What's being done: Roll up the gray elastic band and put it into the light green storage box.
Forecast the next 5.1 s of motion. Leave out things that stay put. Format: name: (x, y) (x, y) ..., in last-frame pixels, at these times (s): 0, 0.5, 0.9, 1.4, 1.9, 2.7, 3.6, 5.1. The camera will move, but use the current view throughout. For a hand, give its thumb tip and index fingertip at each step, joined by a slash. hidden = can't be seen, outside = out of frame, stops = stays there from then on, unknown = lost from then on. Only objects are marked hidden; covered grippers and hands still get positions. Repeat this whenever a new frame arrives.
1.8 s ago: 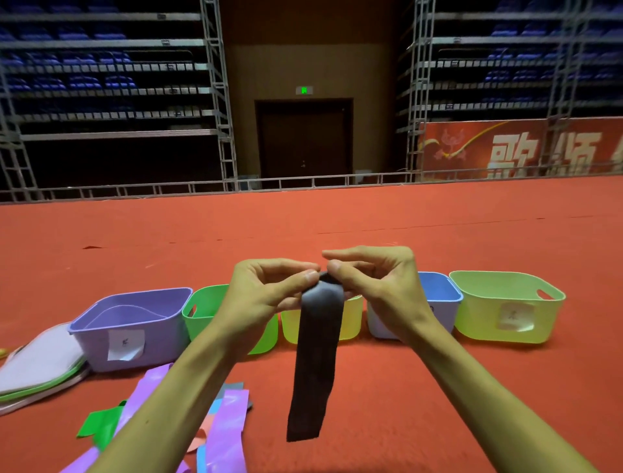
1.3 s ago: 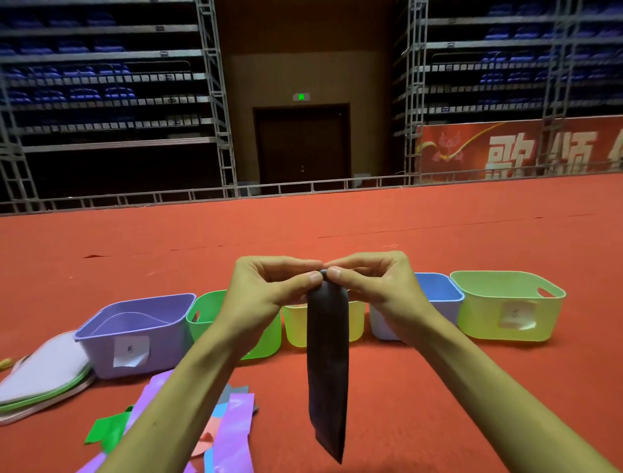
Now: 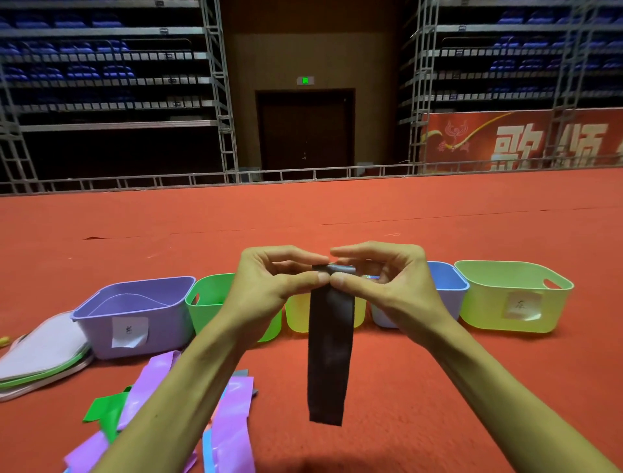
gray elastic band: (330, 344) (353, 358) (327, 349) (326, 366) (338, 354) (340, 343) (356, 342) (333, 339)
left hand: (333, 285)/(330, 263) (335, 275)/(338, 265) (335, 268)/(337, 277) (330, 256)/(332, 290) (331, 270)/(335, 273) (327, 281)/(326, 264) (342, 288)/(337, 263) (330, 268)/(335, 258)
right hand: (334, 276)/(335, 256) (346, 259)/(343, 271) (345, 268)/(338, 272) (347, 265)/(341, 272) (346, 271)/(340, 262) (342, 273)/(338, 266) (345, 268)/(341, 265) (340, 263)/(335, 267)

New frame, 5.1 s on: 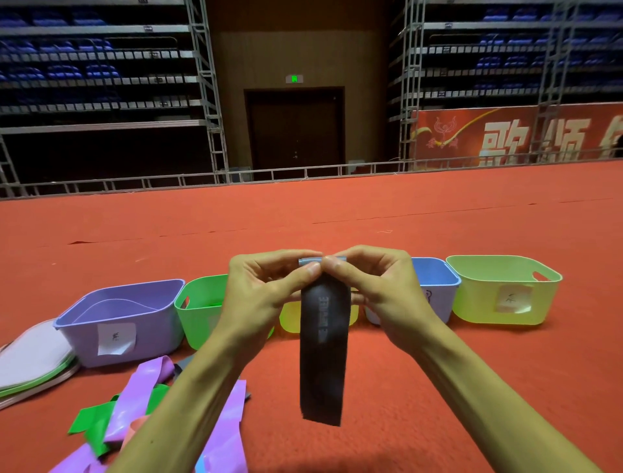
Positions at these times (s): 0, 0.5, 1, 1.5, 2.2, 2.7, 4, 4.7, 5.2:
gray elastic band: (324, 340) (319, 327) (335, 322) (324, 330) (322, 318) (332, 318) (335, 310) (337, 304) (337, 301)
left hand: (319, 268)/(324, 257) (311, 269)/(319, 265) (323, 283)/(315, 257) (312, 279)/(309, 258) (313, 270)/(317, 264) (320, 286)/(312, 257) (312, 270)/(321, 262) (330, 293)/(319, 247) (325, 295)/(317, 262)
right hand: (330, 262)/(325, 266) (327, 276)/(322, 262) (332, 264)/(326, 266) (323, 280)/(325, 260) (332, 266)/(327, 260) (334, 262)/(326, 265) (337, 271)/(333, 257) (338, 271)/(333, 259) (335, 276)/(330, 261)

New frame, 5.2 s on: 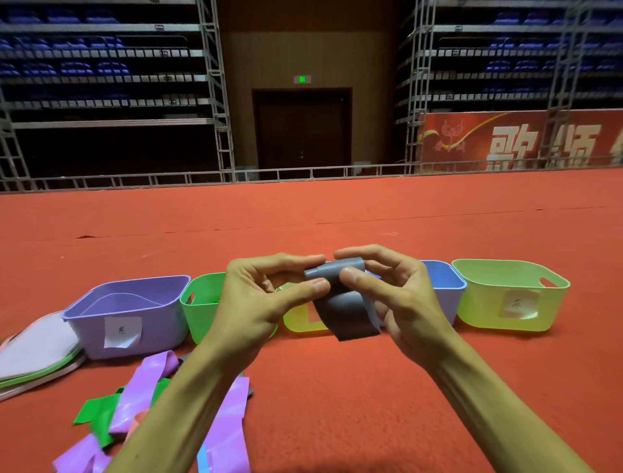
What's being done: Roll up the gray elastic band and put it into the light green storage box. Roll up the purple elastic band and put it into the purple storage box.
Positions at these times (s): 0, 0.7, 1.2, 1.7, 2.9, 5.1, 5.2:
gray elastic band: (344, 299) (340, 298) (341, 297) (343, 285) (409, 300) hidden hidden
left hand: (332, 293)/(325, 260) (326, 279)/(327, 261) (327, 299)/(324, 270) (338, 275)/(344, 281) (421, 308)/(403, 290) (450, 349)/(430, 357) (448, 345)/(430, 357)
right hand: (343, 274)/(338, 260) (336, 286)/(333, 264) (340, 276)/(338, 267) (349, 284)/(348, 262) (414, 312)/(407, 297) unknown

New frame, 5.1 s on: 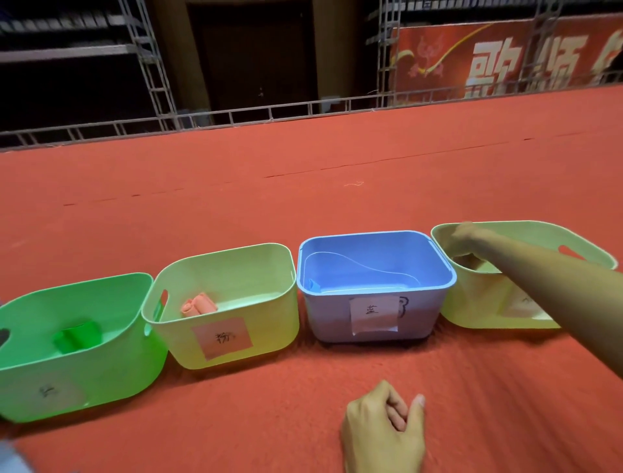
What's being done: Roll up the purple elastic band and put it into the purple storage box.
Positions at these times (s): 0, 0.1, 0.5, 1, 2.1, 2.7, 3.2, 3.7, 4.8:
left hand: (426, 401)/(394, 411) (424, 396)/(394, 411) outside outside outside unknown

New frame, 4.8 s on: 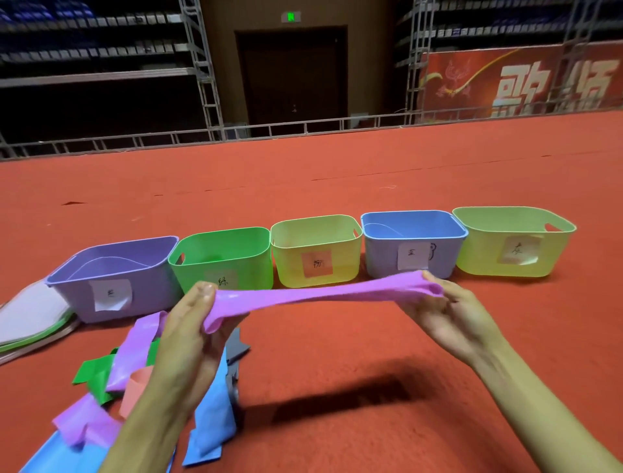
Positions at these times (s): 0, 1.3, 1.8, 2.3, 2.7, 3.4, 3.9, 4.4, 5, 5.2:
purple elastic band: (323, 294) (323, 287) (335, 302) (274, 372) (321, 297) (312, 309) (314, 295) (301, 313) (302, 283) (299, 303)
left hand: (220, 290)/(222, 299) (250, 287)/(263, 287) (255, 313)/(263, 318) (307, 284)/(304, 309) (261, 323)/(259, 336) (305, 249)/(303, 219) (292, 239)/(288, 195) (284, 209)/(284, 205) (293, 204)/(297, 198) (289, 203)/(291, 195)
right hand: (418, 272)/(408, 279) (371, 250)/(390, 256) (382, 258)/(402, 277) (306, 299)/(298, 308) (338, 238)/(332, 243) (366, 278)/(347, 263) (311, 217)/(311, 213) (318, 206)/(314, 203) (316, 202)/(315, 197) (309, 200)/(304, 189)

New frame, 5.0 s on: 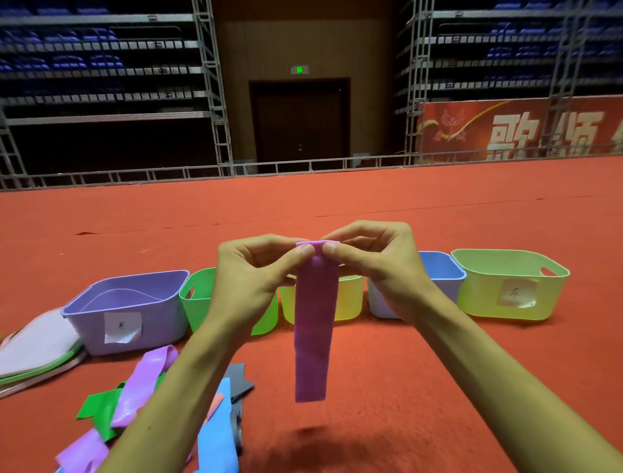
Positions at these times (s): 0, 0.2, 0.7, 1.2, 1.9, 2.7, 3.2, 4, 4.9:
purple elastic band: (314, 322) (311, 341) (315, 344) (322, 342) (324, 348) (326, 354) (324, 340) (310, 343) (334, 342)
left hand: (308, 251)/(311, 245) (305, 250)/(306, 243) (303, 266)/(310, 253) (315, 266)/(315, 255) (313, 263)/(316, 251) (326, 271)/(323, 256) (315, 275)/(318, 259) (324, 272)/(320, 258) (317, 269)/(324, 263)
right hand: (328, 249)/(326, 244) (322, 248)/(318, 238) (325, 259)/(318, 251) (322, 255)/(322, 252) (324, 255)/(325, 249) (327, 276)/(334, 256) (323, 259)/(326, 261) (326, 269)/(326, 255) (330, 269)/(328, 258)

